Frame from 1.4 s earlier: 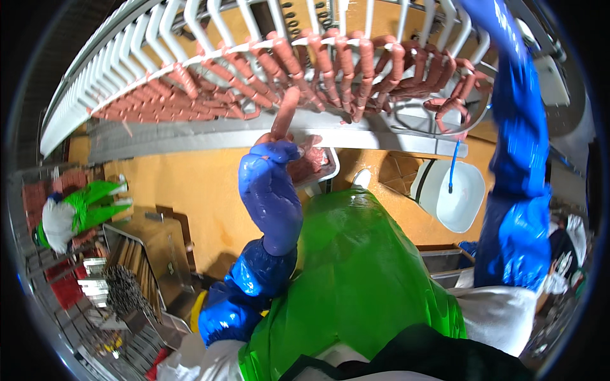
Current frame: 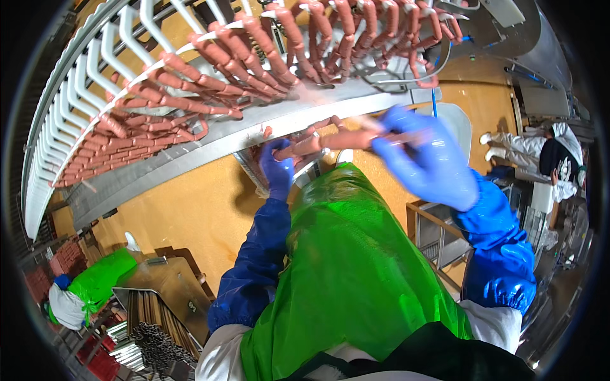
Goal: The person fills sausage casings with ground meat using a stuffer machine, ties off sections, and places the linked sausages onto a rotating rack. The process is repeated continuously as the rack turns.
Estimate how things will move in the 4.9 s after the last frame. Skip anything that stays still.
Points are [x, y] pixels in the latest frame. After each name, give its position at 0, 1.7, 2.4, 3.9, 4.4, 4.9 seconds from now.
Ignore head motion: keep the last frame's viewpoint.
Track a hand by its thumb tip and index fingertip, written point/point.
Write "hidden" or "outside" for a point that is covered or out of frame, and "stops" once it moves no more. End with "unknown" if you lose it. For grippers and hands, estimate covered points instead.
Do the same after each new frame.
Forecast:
short string of sausage links: [341, 140] [514, 252] [517, 239] stops
long chain of linked sausages: [224, 86] [328, 58] [347, 59] [261, 50] [237, 55] [216, 79]
long chain of linked sausages: hidden hidden hidden [443, 75] [454, 29] [431, 31]
left hand: [290, 144]/[286, 142] outside outside [354, 87]/[354, 96] [322, 99]/[322, 108] [352, 111]/[350, 114]
right hand: [385, 142]/[383, 133] [516, 245]/[516, 241] [479, 196]/[481, 196] [455, 102]/[447, 116] outside unknown

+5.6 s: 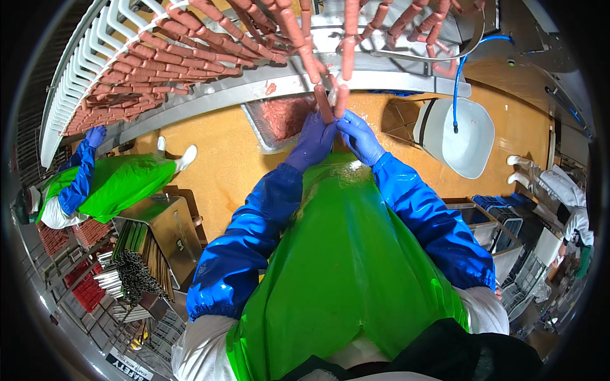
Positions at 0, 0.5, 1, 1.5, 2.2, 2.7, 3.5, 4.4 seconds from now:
long chain of linked sausages: [195, 55] [195, 61] [196, 59] [179, 60] [160, 76] [163, 71] [129, 102] [147, 72]
long chain of linked sausages: [391, 29] [372, 28] [375, 35] [369, 23] [329, 36] [331, 31] [294, 27] [327, 5]
left hand: [338, 122]/[337, 105] [319, 106]/[320, 95] [342, 114]/[328, 92] [312, 124]/[312, 111] [284, 114]/[281, 115] [269, 139]/[275, 136] [274, 110]/[273, 104] [268, 83]/[269, 63]
right hand: [341, 119]/[331, 114] [340, 118]/[338, 115] [337, 135]/[335, 141] [321, 130]/[316, 125] [288, 107]/[287, 102] [251, 135]/[261, 141] [309, 84]/[317, 107] [303, 93]/[299, 94]

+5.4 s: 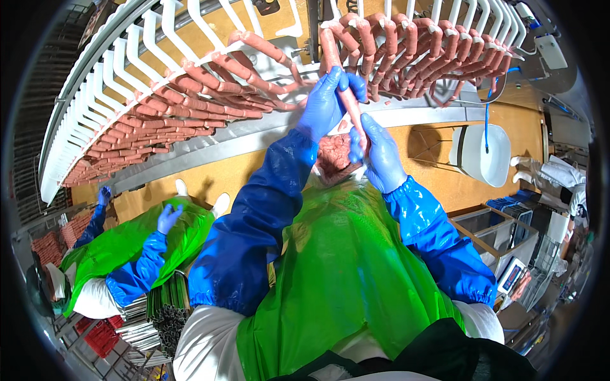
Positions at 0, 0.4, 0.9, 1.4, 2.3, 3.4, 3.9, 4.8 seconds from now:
long chain of linked sausages: [405, 57] [403, 56] [407, 59] [406, 62] [391, 61] [404, 59] [383, 65] [378, 63]
left hand: [336, 66]/[352, 74] [340, 69]/[345, 75] [339, 72]/[341, 78] [350, 61]/[342, 51] [341, 133]/[333, 128] [300, 156]/[299, 162] [309, 112]/[309, 116] [293, 121]/[290, 118]
right hand: [364, 116]/[353, 124] [344, 133]/[346, 131] [356, 135]/[349, 136] [362, 104]/[358, 105] [332, 97]/[330, 103] [323, 107]/[332, 112] [308, 110]/[305, 107] [293, 118]/[288, 116]

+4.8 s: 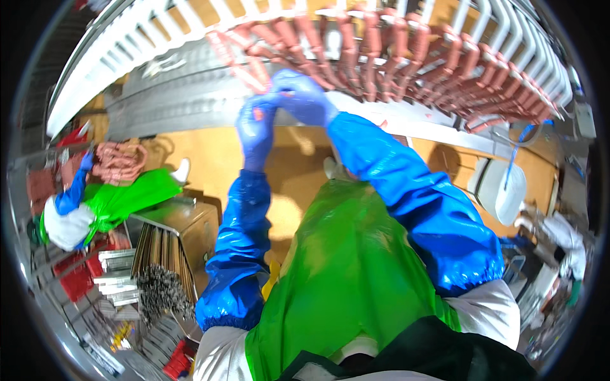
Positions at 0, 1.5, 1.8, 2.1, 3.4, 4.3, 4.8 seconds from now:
long chain of linked sausages: [381, 62] [408, 73] [408, 73] [408, 73] [408, 73] [439, 77] [432, 71]
left hand: [269, 107]/[267, 104] [401, 148]/[400, 143] [392, 152]/[389, 148] [398, 143]/[397, 148] [543, 152]/[543, 129] [545, 137]/[542, 132] [542, 127]/[540, 125]

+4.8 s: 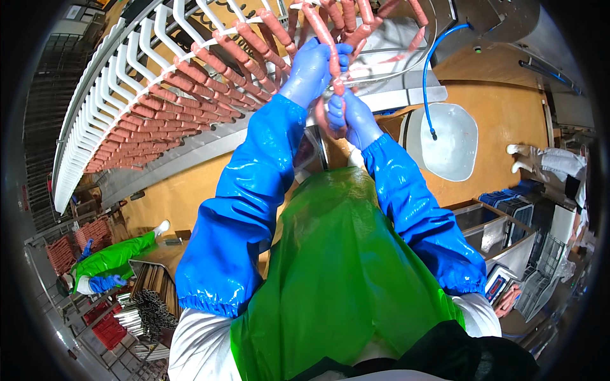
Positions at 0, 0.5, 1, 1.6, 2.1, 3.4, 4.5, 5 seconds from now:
long chain of linked sausages: [229, 86] [222, 90] [217, 93] [214, 91] [211, 87] [229, 73] [212, 97] [197, 106]
long chain of linked sausages: hidden hidden hidden hidden hidden hidden [399, 21] [383, 17]
left hand: [329, 45]/[334, 44] [296, 36]/[310, 39] [293, 31]/[308, 28] [311, 33]/[305, 35] [291, 15]/[293, 25] [330, 47]/[329, 56] [313, 112]/[314, 115] [356, 58]/[355, 54]
right hand: [343, 83]/[336, 103] [327, 78]/[317, 91] [308, 45]/[304, 57] [319, 73]/[318, 75] [318, 64]/[320, 56] [348, 32]/[345, 39] [332, 48]/[340, 52] [356, 42]/[353, 41]

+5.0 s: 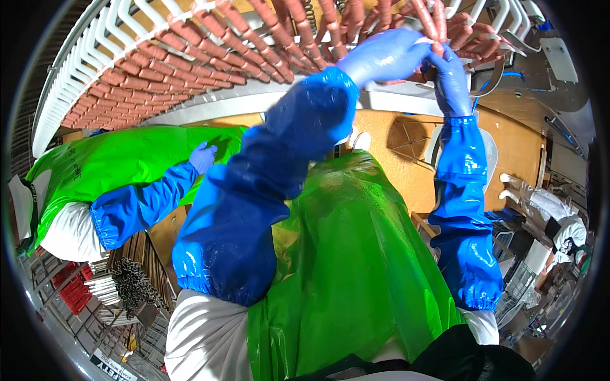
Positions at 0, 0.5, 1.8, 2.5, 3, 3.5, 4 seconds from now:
long chain of linked sausages: [229, 62] [307, 12] stops
long chain of linked sausages: [467, 38] [453, 41] [456, 49] [444, 44] [438, 46] [420, 38] [417, 42]
left hand: [426, 66]/[420, 58] [391, 62]/[383, 54] [410, 52]/[416, 53] [390, 35]/[394, 46] [396, 37]/[406, 41] [353, 35]/[354, 41] [354, 38]/[363, 36]
right hand: [426, 47]/[421, 43] [428, 41]/[426, 36] [419, 85]/[409, 87] [413, 79]/[400, 86] [382, 88]/[383, 84] [357, 95]/[358, 101] [367, 91]/[361, 90]

